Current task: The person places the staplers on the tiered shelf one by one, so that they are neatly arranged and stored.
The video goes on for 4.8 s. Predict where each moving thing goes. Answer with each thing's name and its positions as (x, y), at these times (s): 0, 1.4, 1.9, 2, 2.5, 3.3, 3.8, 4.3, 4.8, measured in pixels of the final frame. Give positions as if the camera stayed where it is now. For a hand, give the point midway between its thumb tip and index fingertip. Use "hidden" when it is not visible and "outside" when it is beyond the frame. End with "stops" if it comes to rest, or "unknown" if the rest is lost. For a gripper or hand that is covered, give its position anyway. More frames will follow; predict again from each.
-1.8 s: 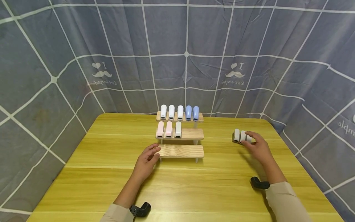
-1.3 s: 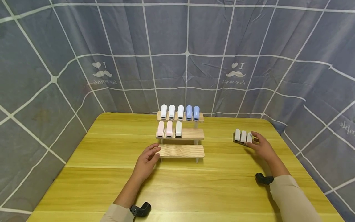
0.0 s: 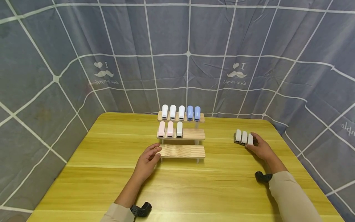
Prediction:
pale green mini stapler: (250, 140) (251, 141) (245, 138) (243, 137) (233, 135) (215, 134) (203, 133) (193, 131) (188, 130)
right hand: (247, 139) (249, 140) (243, 137) (241, 136) (231, 134) (212, 133) (200, 132) (189, 131) (184, 130)

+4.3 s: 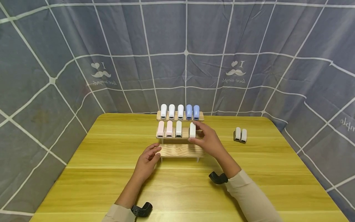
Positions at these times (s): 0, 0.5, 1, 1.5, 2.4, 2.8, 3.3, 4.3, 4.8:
right hand: (188, 131) (184, 130) (183, 130) (183, 130) (184, 129) (184, 129) (185, 130) (227, 132) (242, 132)

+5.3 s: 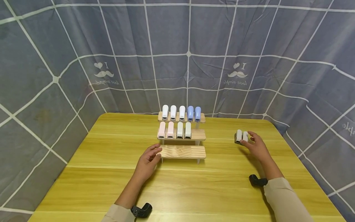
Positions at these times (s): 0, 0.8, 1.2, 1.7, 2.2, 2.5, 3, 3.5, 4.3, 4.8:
pale green mini stapler: (245, 137) (245, 137) (245, 138) (245, 139) (245, 140) (245, 141) (244, 143) (243, 145) (241, 146) (239, 145)
right hand: (243, 136) (241, 134) (241, 135) (242, 136) (241, 138) (241, 140) (241, 142) (241, 144) (239, 145) (236, 144)

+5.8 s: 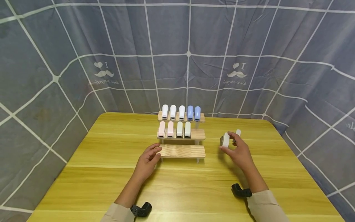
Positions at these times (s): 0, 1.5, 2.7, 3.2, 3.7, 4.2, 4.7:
pale green mini stapler: (225, 141) (198, 131) (195, 130) stops
right hand: (222, 140) (195, 131) (192, 130) (192, 130) (198, 128) (208, 128) (225, 129)

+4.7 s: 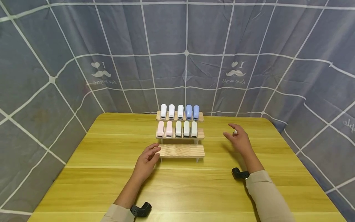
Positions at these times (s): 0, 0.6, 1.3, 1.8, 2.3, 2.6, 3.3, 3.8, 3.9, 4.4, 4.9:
off-white mini stapler: (235, 133) (235, 133) (236, 134) (236, 135) (235, 137) (235, 137) (234, 137) (230, 135) (228, 134) (223, 132) (218, 130)
right hand: (224, 128) (234, 130) (235, 132) (234, 134) (234, 135) (234, 137) (232, 136) (228, 134) (226, 133) (221, 131) (215, 130)

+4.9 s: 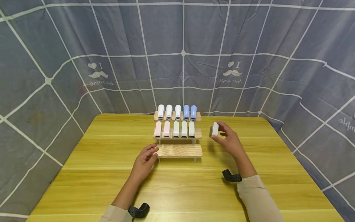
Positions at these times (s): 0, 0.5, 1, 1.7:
off-white mini stapler: (215, 129) (206, 131) (199, 132) (199, 129)
right hand: (212, 129) (204, 131) (197, 132) (196, 130)

